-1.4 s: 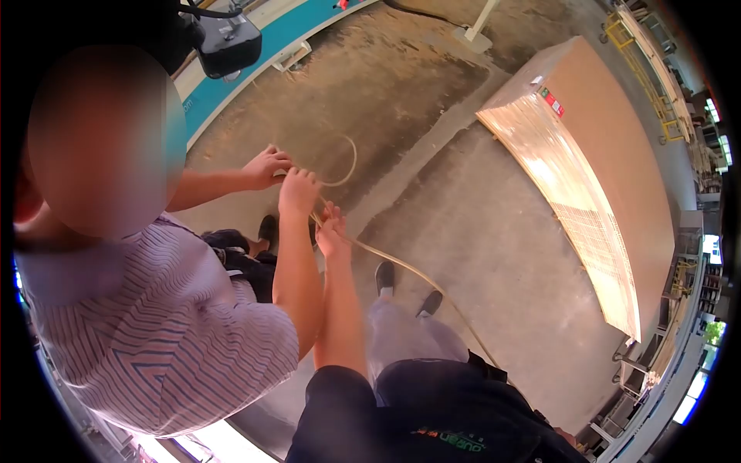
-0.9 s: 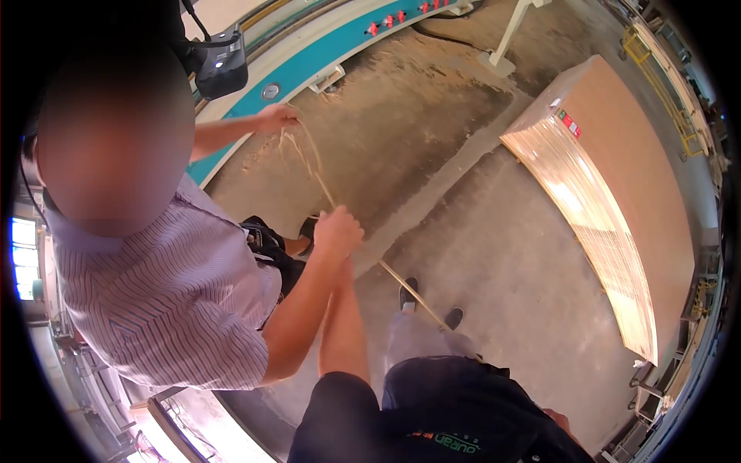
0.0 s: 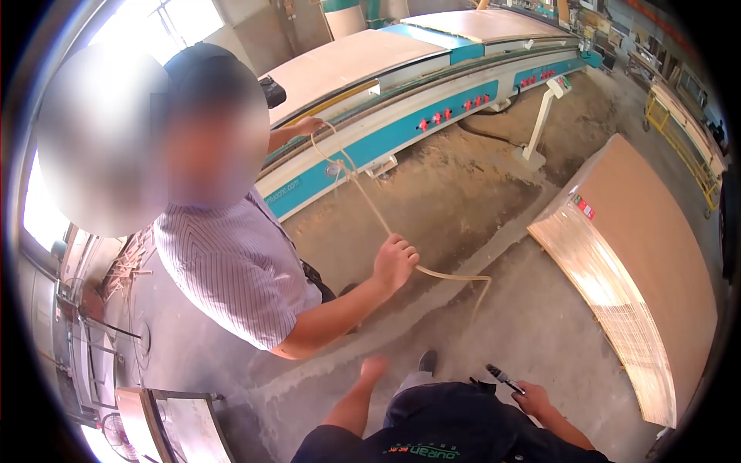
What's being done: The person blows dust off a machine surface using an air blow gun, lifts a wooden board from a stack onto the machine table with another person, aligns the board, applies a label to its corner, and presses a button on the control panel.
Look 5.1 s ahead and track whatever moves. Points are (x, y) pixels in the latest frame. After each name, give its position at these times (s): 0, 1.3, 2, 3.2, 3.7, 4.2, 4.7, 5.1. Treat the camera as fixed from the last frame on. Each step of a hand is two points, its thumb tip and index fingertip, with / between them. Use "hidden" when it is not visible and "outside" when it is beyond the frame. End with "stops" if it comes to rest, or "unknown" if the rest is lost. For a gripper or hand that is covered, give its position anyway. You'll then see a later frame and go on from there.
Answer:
metal air blow gun: (509, 383) outside (515, 285) (446, 178) (431, 204) (431, 203) (442, 205) (509, 225)
translucent yellow air hose: (423, 271) (343, 325) (435, 254) (438, 211) (420, 229) (420, 242) (420, 227) (460, 226)
left hand: (386, 365)/(384, 365) (345, 244)/(334, 247) (403, 219)/(401, 220) (400, 260)/(394, 259) (389, 214)/(399, 224) (418, 203)/(418, 204) (395, 206)/(392, 216) (423, 278)/(417, 285)
right hand: (514, 395)/(517, 391) outside (507, 290)/(509, 287) (437, 186)/(442, 190) (425, 214)/(429, 217) (428, 209)/(433, 211) (437, 211)/(440, 214) (502, 225)/(502, 231)

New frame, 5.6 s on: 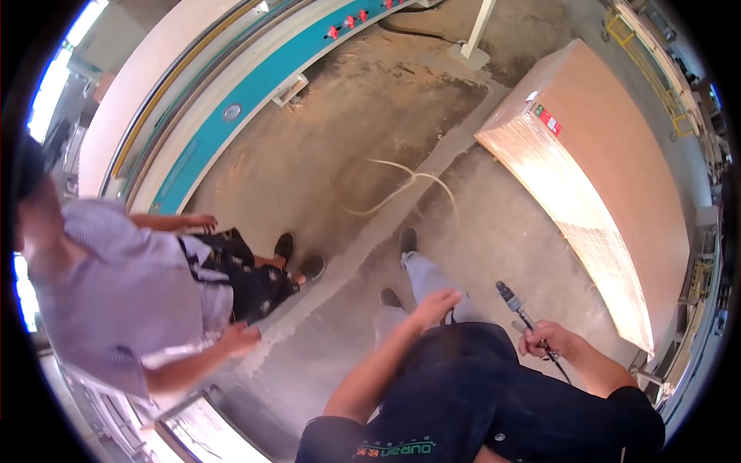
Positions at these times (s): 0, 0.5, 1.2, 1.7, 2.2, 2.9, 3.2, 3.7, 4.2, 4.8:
metal air blow gun: (529, 324) (545, 408) (580, 453) (592, 456) outside outside outside outside outside outside
translucent yellow air hose: (415, 177) (470, 372) (548, 455) outside outside outside outside outside outside outside
left hand: (458, 295)/(459, 299) (523, 387)/(531, 384) (567, 444)/(573, 444) (590, 455)/(591, 453) outside outside outside outside outside outside
right hand: (529, 340)/(531, 348) (560, 419)/(566, 395) (580, 454)/(579, 439) (587, 458)/(581, 455) outside/(588, 461) outside outside outside outside outside

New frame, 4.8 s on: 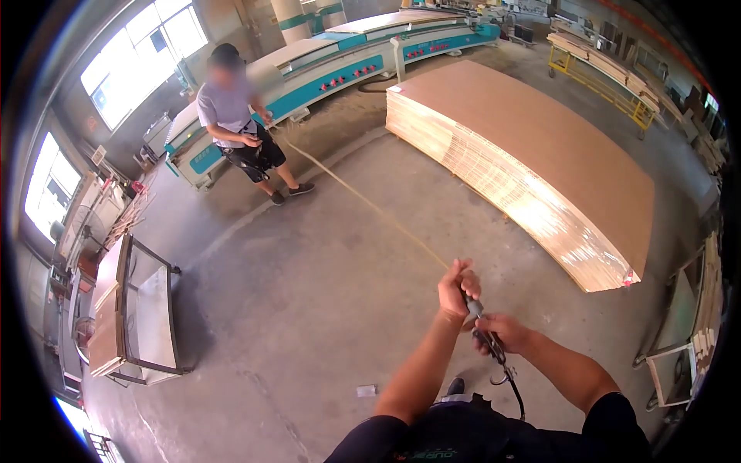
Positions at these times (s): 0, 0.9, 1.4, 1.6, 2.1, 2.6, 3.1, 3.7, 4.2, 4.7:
metal air blow gun: (491, 339) (533, 394) (542, 419) (567, 447) (609, 457) (628, 438) (642, 436) (647, 350) (547, 190) (431, 175)
translucent yellow air hose: (366, 201) (397, 200) (405, 286) (418, 254) (435, 318) (463, 307) (474, 263) (393, 203) (452, 286) (495, 233)
left hand: (456, 259)/(468, 266) (511, 338)/(513, 341) (526, 381)/(524, 384) (560, 397)/(554, 415) (616, 417)/(613, 422) (622, 416)/(619, 422) (645, 380)/(653, 385) (616, 367)/(607, 372) (565, 208)/(569, 214) (442, 168)/(447, 169)
right hand: (479, 322)/(468, 329) (533, 380)/(539, 355) (539, 430)/(540, 421) (560, 443)/(568, 426) (607, 462)/(614, 445) (618, 443)/(622, 434) (636, 430)/(628, 424) (657, 346)/(655, 345) (588, 255)/(580, 256) (538, 190)/(537, 196)

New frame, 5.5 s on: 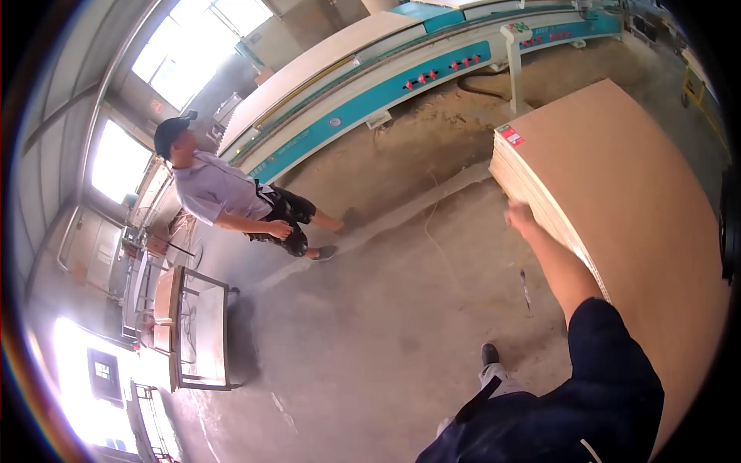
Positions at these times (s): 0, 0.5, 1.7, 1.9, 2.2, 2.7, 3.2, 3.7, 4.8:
translucent yellow air hose: (431, 231) (442, 221) (442, 221) (442, 221) (442, 221) (442, 221) (442, 221) (442, 221) hidden
large wooden board: (631, 220) (631, 220) (670, 405) (665, 405) (675, 379) (676, 386) (668, 385) (664, 377) (565, 459)
left hand: outside (419, 431)/(418, 427) unknown
right hand: (507, 212)/(509, 215) (513, 324)/(515, 317) unknown

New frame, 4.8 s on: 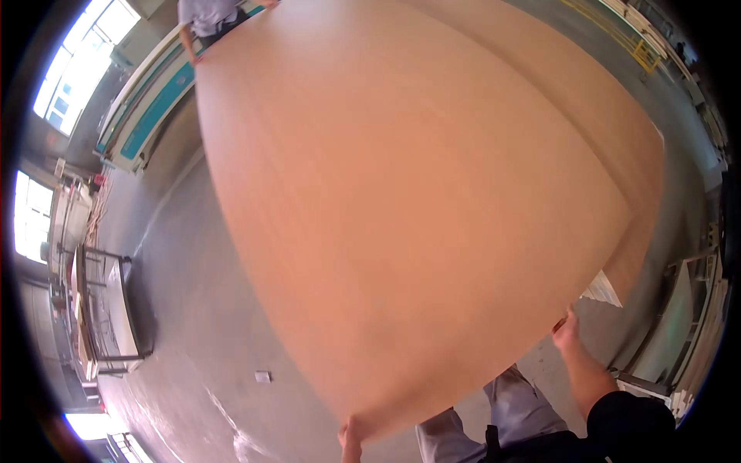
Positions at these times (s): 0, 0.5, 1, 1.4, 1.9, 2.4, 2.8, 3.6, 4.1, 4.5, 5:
large wooden board: (388, 197) (301, 175) (200, 150) (146, 139) (141, 111) (138, 95) (142, 78) (175, 26) (192, 6) (194, 36) (194, 36)
left hand: (353, 418)/(357, 421) outside unknown
right hand: (568, 303)/(556, 303) (561, 276)/(538, 278) unknown

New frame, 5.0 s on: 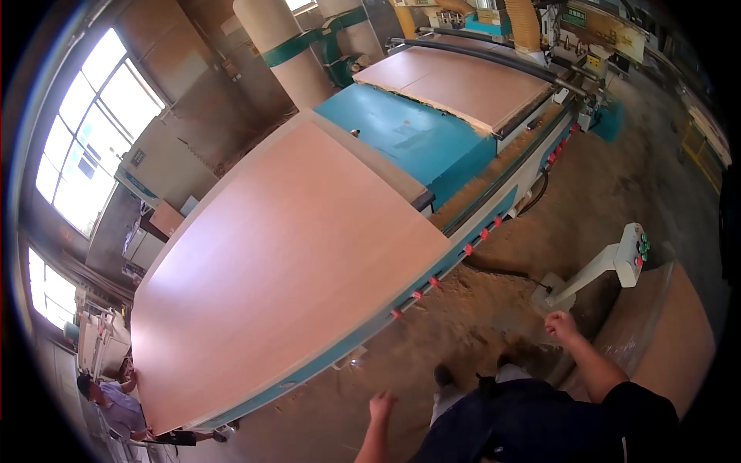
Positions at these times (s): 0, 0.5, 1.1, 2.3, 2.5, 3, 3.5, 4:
large wooden board: (272, 266) (272, 266) (272, 266) (272, 266) (272, 266) (262, 305) (258, 313) (248, 306)
left hand: (391, 394)/(394, 398) (259, 378)/(261, 369) (520, 361)/(507, 342) (420, 376)/(409, 373) (322, 375)/(316, 374) (213, 393)/(205, 398) (207, 397)/(202, 401) (199, 381)/(194, 384)
right hand: (549, 321)/(548, 320) (606, 295)/(605, 293) (642, 268)/(648, 259) (607, 252)/(612, 241) (502, 275)/(501, 262) (301, 324)/(300, 317) (297, 332)/(295, 321) (286, 312)/(284, 303)

